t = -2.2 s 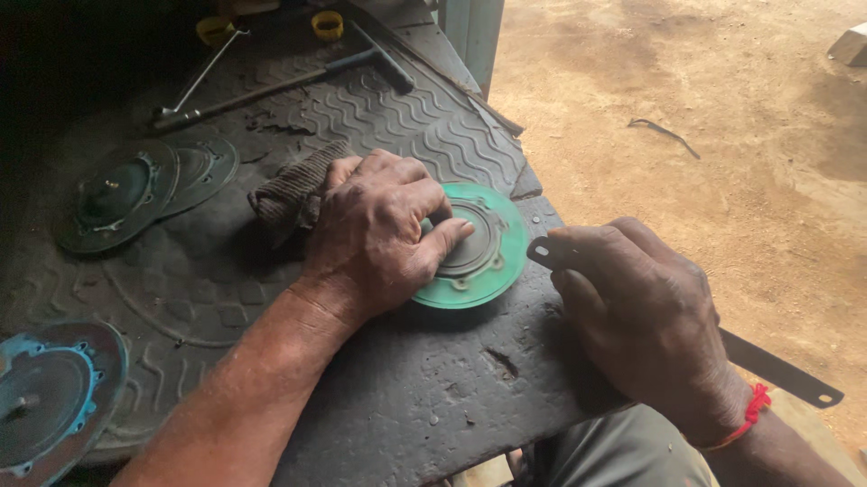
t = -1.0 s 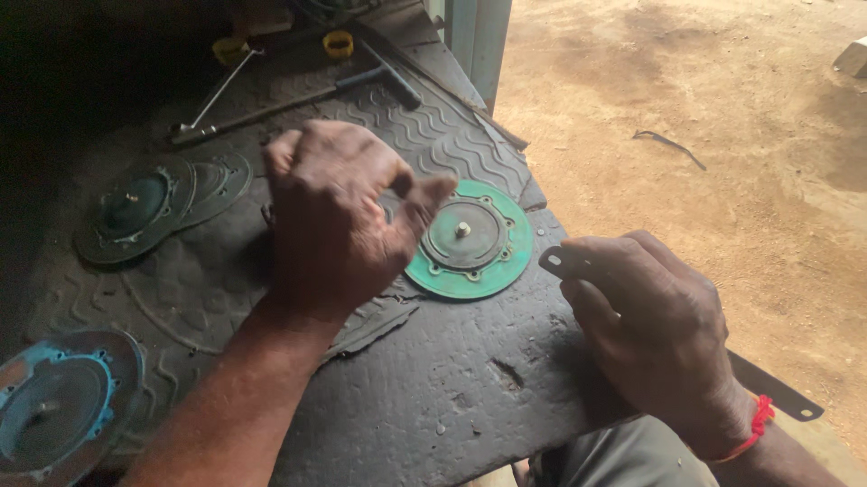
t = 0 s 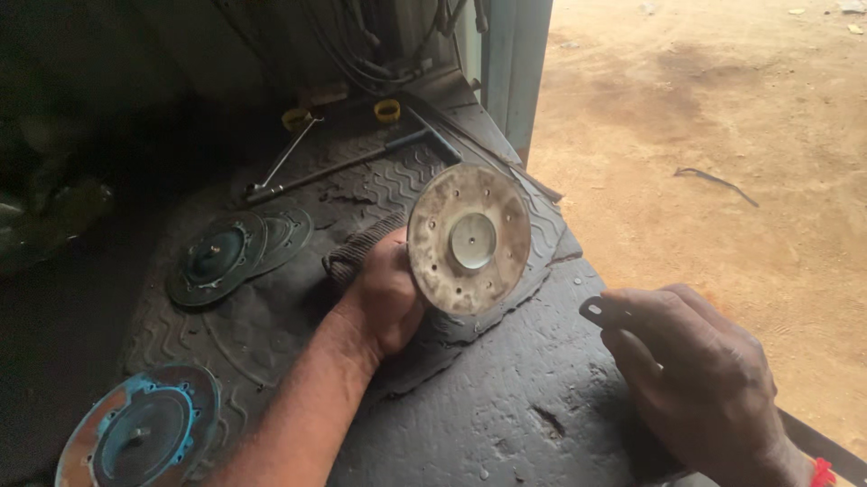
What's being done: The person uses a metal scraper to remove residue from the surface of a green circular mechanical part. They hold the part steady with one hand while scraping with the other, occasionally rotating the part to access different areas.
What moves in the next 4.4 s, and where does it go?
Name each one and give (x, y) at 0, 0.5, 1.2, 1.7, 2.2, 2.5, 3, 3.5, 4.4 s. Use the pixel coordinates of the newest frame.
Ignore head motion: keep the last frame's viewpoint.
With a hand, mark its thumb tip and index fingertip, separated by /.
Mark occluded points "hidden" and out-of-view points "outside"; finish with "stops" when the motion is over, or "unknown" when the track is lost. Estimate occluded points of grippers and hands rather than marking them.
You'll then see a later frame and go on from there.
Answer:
green circular diaphragm disc: (469, 241) (464, 251) (483, 303) (498, 295) stops
flat metal scraper blade: (725, 387) (722, 398) (692, 379) (736, 364) (676, 324) (664, 320) (649, 309) (631, 316) (642, 306)
left hand: (440, 242)/(471, 231) (438, 233)/(471, 228) (471, 298)/(474, 281) (497, 297)/(484, 279) (520, 362)/(483, 239) (521, 366)/(477, 241) stops
right hand: (610, 333)/(608, 309) (600, 334)/(597, 310) (610, 316)/(605, 299) (654, 313)/(652, 288) (599, 342)/(570, 308) (592, 349)/(555, 307) (561, 328)/(530, 290) (536, 344)/(506, 290) (563, 320)/(531, 290)

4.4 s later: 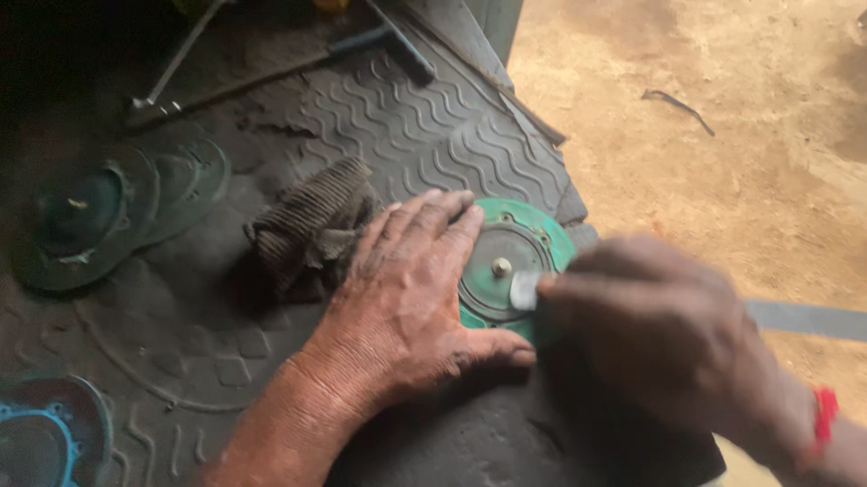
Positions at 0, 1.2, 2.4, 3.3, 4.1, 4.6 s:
flat metal scraper blade: (702, 310) (704, 304) (703, 311) (701, 297) (718, 301) (731, 317)
right hand: (584, 315)/(550, 277) (591, 320)/(548, 275) (586, 321)/(554, 282) (566, 312)/(526, 273) (587, 313)/(553, 280) (585, 312)/(572, 275)

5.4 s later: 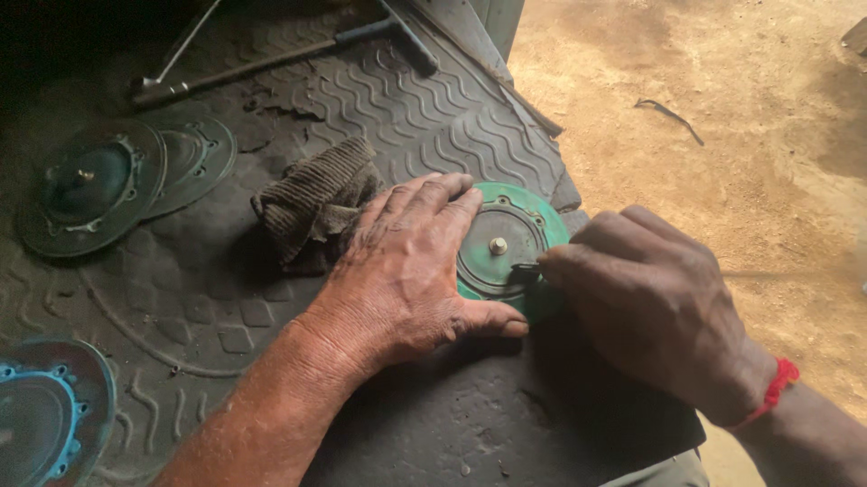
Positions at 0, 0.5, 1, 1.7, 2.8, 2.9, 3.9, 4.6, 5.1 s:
flat metal scraper blade: (698, 275) (706, 275) (710, 269) (698, 342) (711, 295) (720, 270) (733, 263) (724, 274) (734, 278)
left hand: (519, 334)/(467, 181) (521, 332)/(468, 182) (523, 333)/(471, 182) (521, 334)/(493, 182) (540, 331)/(492, 189) (539, 330)/(491, 190) (539, 328)/(492, 194) (536, 336)/(491, 192) (540, 329)/(493, 200)
right hand: (572, 287)/(547, 268) (570, 268)/(549, 256) (564, 243)/(560, 235) (603, 343)/(573, 297) (606, 311)/(570, 270) (608, 299)/(576, 261) (620, 280)/(583, 251) (615, 285)/(580, 255) (597, 248)/(576, 218)

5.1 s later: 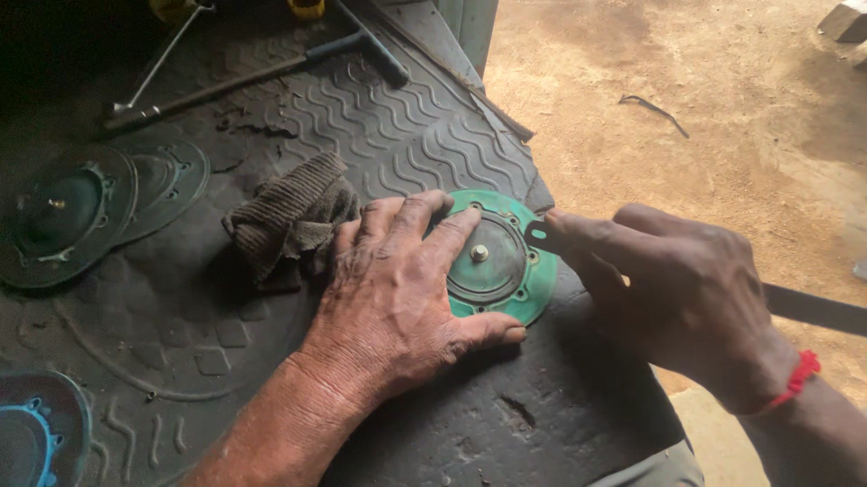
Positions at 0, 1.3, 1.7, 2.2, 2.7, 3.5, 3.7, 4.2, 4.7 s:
green circular diaphragm disc: (482, 261) (498, 281) (496, 272) (492, 272) (487, 270) (494, 270) stops
flat metal scraper blade: (704, 281) (710, 343) (699, 339) (698, 345) (694, 343) (680, 327) (678, 322) (664, 283) (657, 267)
left hand: (517, 341)/(466, 212) (567, 369)/(471, 224) (558, 356)/(467, 224) (559, 349)/(472, 227) (554, 344)/(468, 260) (535, 331)/(463, 229) (532, 334)/(461, 238) (536, 332)/(461, 227) (539, 333)/(468, 234)
right hand: (571, 256)/(547, 228) (584, 331)/(563, 285) (586, 329)/(562, 271) (570, 316)/(552, 264) (552, 303)/(544, 265) (571, 299)/(545, 254) (561, 293)/(535, 246) (554, 285)/(530, 246) (541, 291)/(506, 237)

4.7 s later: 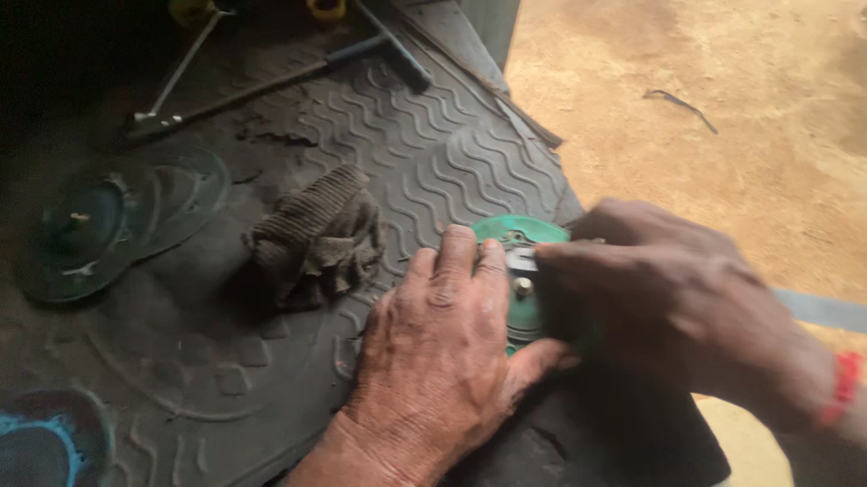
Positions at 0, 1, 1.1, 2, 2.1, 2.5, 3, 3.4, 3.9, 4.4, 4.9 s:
flat metal scraper blade: (698, 289) (695, 296) (689, 293) (741, 312) (742, 320) (725, 297) (722, 290) (715, 287) (728, 300) (742, 297) (755, 348)
left hand: (568, 356)/(493, 251) (560, 360)/(489, 258) (569, 359)/(490, 259) (546, 369)/(490, 250) (548, 368)/(492, 247) (547, 370)/(492, 244) (542, 364)/(494, 243) stops
right hand: (570, 311)/(533, 254) (579, 315)/(536, 259) (584, 311)/(534, 261) (618, 309)/(585, 274) (615, 313)/(582, 275) (592, 288)/(558, 270) (597, 292)/(558, 268) (582, 289)/(544, 263) (589, 292)/(553, 267) (609, 298)/(575, 273) (617, 340)/(573, 285)

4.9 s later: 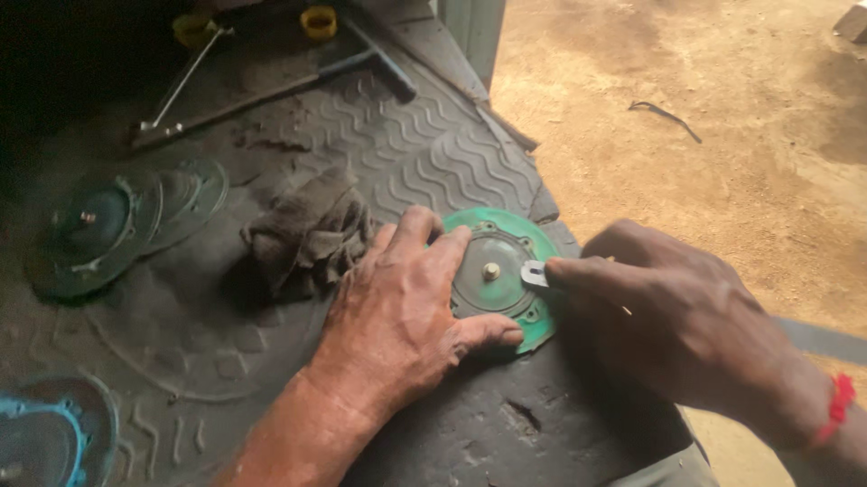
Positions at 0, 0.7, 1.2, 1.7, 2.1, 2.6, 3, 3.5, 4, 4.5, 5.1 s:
green circular diaphragm disc: (490, 280) (488, 280) (487, 280) (489, 280) (496, 278) (498, 289) (505, 296) stops
flat metal scraper blade: (704, 315) (685, 297) (677, 292) (678, 297) (687, 295) (684, 295) (716, 318) (712, 323) (705, 313) (702, 307) (705, 306)
left hand: (514, 337)/(468, 228) (514, 338)/(466, 227) (511, 337)/(466, 232) (513, 341)/(462, 227) (516, 338)/(467, 230) (521, 333)/(484, 242) (515, 288)/(494, 283) (535, 356)/(475, 236) (527, 347)/(478, 233) stops
right hand: (585, 315)/(544, 265) (557, 295)/(523, 253) (548, 283)/(506, 246) (536, 279)/(506, 262) (539, 283)/(507, 261) (548, 289)/(511, 260) (590, 303)/(567, 274) (587, 319)/(564, 276) (586, 315)/(559, 280) (587, 309)/(558, 268) (586, 308)/(556, 272)

